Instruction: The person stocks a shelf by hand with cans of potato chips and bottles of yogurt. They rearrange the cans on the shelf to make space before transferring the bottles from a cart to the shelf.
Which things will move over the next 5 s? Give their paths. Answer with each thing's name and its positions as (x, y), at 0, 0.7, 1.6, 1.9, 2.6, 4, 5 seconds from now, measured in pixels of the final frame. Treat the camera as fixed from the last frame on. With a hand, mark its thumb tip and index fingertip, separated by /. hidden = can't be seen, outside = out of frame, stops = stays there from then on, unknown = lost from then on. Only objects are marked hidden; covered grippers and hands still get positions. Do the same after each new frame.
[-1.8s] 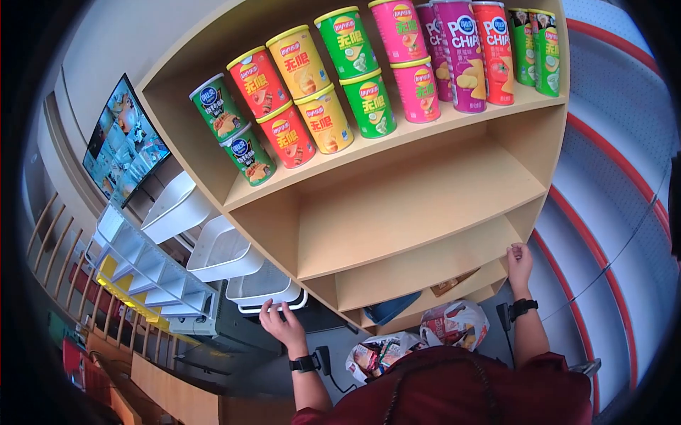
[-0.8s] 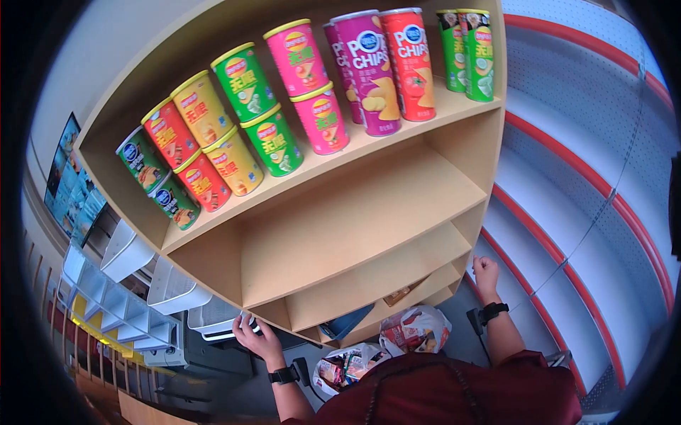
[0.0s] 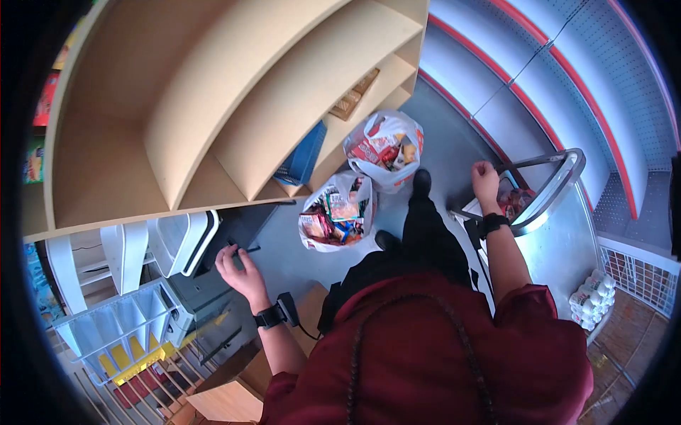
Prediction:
tall yellow Lay's chip can: (406, 154) (406, 154) (395, 155) (363, 198) (353, 210) (260, 189) (308, 81)
left hand: (240, 251)/(235, 247) (365, 205)/(361, 198) (372, 191)/(364, 186) (370, 188)/(361, 190) (363, 202)/(352, 202) (279, 187)/(247, 184) (344, 71)/(291, 77)
right hand: (474, 166)/(475, 164) (410, 184)/(412, 184) (395, 165)/(392, 168) (389, 184)/(389, 177) (400, 148)/(398, 156) unknown

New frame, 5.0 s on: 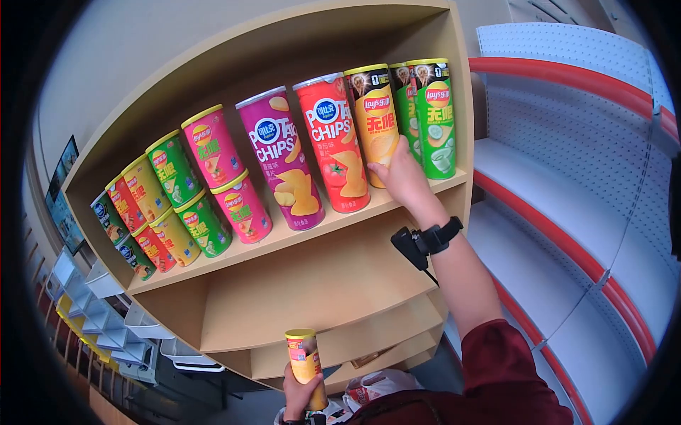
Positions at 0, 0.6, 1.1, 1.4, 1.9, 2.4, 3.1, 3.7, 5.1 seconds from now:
tall yellow Lay's chip can: (305, 367) (304, 369) (305, 307) (415, 210) (398, 124) (389, 129) (385, 130) (385, 129) (388, 141)
tall yellow Lay's chip can: (376, 124) (362, 126) (362, 126) (362, 126) (362, 126) (362, 126) (362, 126) (362, 126) hidden
left hand: (321, 376)/(296, 361) (321, 380)/(294, 363) (339, 327)/(296, 303) (340, 339)/(309, 313) (307, 364)/(293, 349) (307, 361)/(293, 347) (309, 358)/(295, 344) (311, 356)/(298, 342) (223, 399)/(222, 392)
right hand: (370, 166)/(398, 142) (377, 158)/(407, 131) (336, 354)/(329, 298) (380, 280)/(400, 235) (385, 178)/(416, 143) (380, 183)/(421, 148) (380, 184)/(418, 150) (381, 184)/(416, 152) outside/(403, 421)

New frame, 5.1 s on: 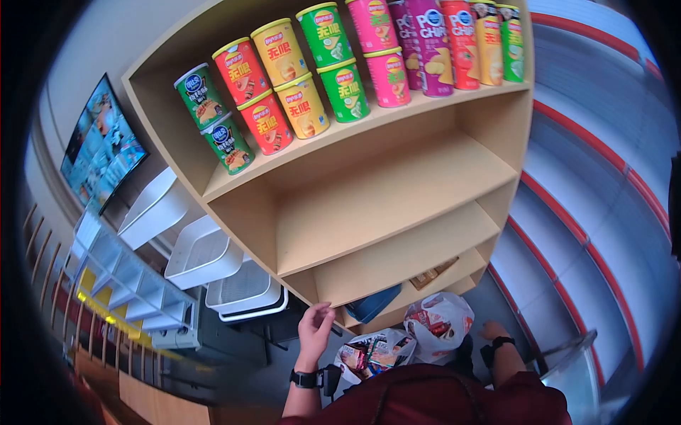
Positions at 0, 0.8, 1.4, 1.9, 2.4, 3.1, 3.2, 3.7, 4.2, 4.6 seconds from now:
left hand: (332, 313)/(329, 304) (382, 373)/(387, 363) outside outside outside outside outside outside (380, 419)/(378, 409) (349, 391)/(349, 383)
right hand: (475, 333)/(483, 326) outside/(480, 423) outside outside unknown

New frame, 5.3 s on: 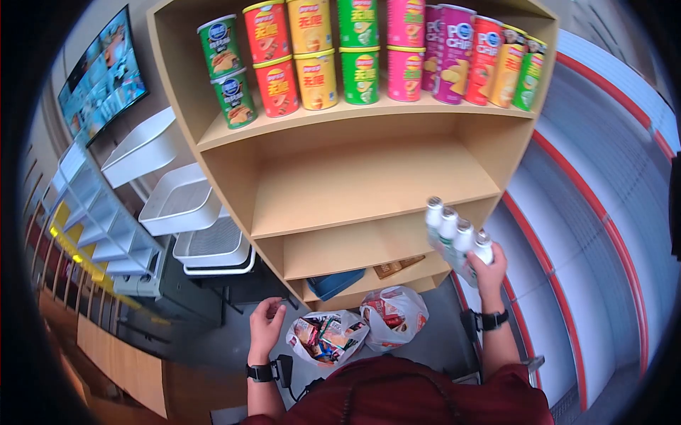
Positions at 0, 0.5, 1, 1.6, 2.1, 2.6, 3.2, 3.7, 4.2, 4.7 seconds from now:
four-pack of white yogurt bottles: (458, 240) (327, 191) (268, 194) stops
four-pack of white yogurt bottles: outside outside outside outside outside outside outside (535, 396) (356, 205) (297, 184)
left hand: (283, 308)/(280, 301) (271, 321)/(265, 316) (254, 347)/(248, 344) (267, 354)/(266, 347) (412, 393)/(417, 383) outside outside (450, 396)/(454, 384) (280, 230)/(267, 212) (290, 194)/(279, 180)
right hand: (469, 254)/(482, 243) (338, 190)/(344, 181) (277, 200)/(288, 188) (407, 354)/(410, 351) outside unknown

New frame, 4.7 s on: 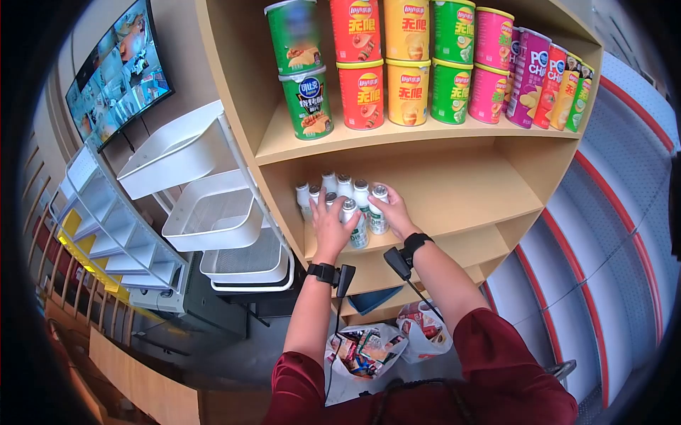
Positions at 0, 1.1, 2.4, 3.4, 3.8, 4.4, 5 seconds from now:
four-pack of white yogurt bottles: hidden hidden hidden (402, 196) (377, 185) (372, 181) (372, 181)
left hand: (358, 215)/(346, 199) (456, 352)/(451, 341) (493, 372)/(489, 365) (323, 306)/(319, 302) (332, 283)/(328, 280) (362, 241)/(325, 215) unknown
right hand: (369, 198)/(372, 186) outside unknown

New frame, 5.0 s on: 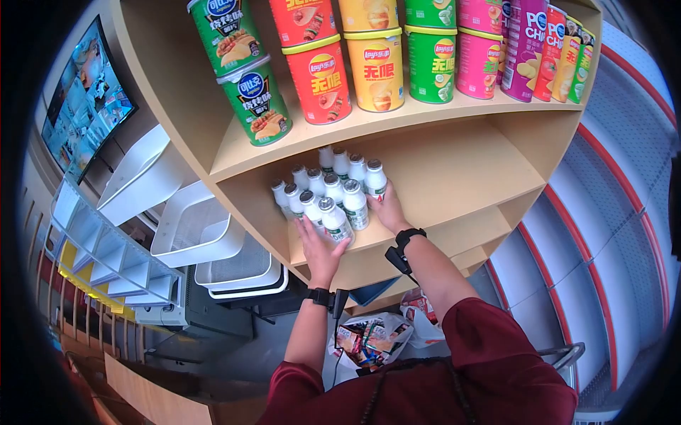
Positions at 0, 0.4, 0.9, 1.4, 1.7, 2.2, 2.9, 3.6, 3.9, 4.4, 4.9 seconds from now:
four-pack of white yogurt bottles: (310, 212) (310, 212) (310, 213) (309, 212) (309, 212) (309, 212) (310, 211) (318, 207) (329, 207) (343, 207) (334, 217)
four-pack of white yogurt bottles: (334, 195) (334, 195) (334, 195) (334, 195) (334, 195) (334, 195) (334, 195) (346, 188) (349, 184) (347, 181) (329, 191)
four-pack of white yogurt bottles: (353, 173) (353, 175) (353, 175) (354, 174) (354, 174) (354, 174) (355, 172) (355, 161) (355, 161) (355, 161) (326, 169)
right hand: (365, 196)/(382, 177) (369, 200)/(389, 179) (370, 200)/(386, 182) (371, 199)/(387, 182) (371, 200)/(386, 183) (371, 199)/(386, 182) (379, 185)/(391, 180) (372, 202)/(374, 186) (387, 189)/(392, 176) (392, 165)/(389, 161) (372, 172)/(357, 172)

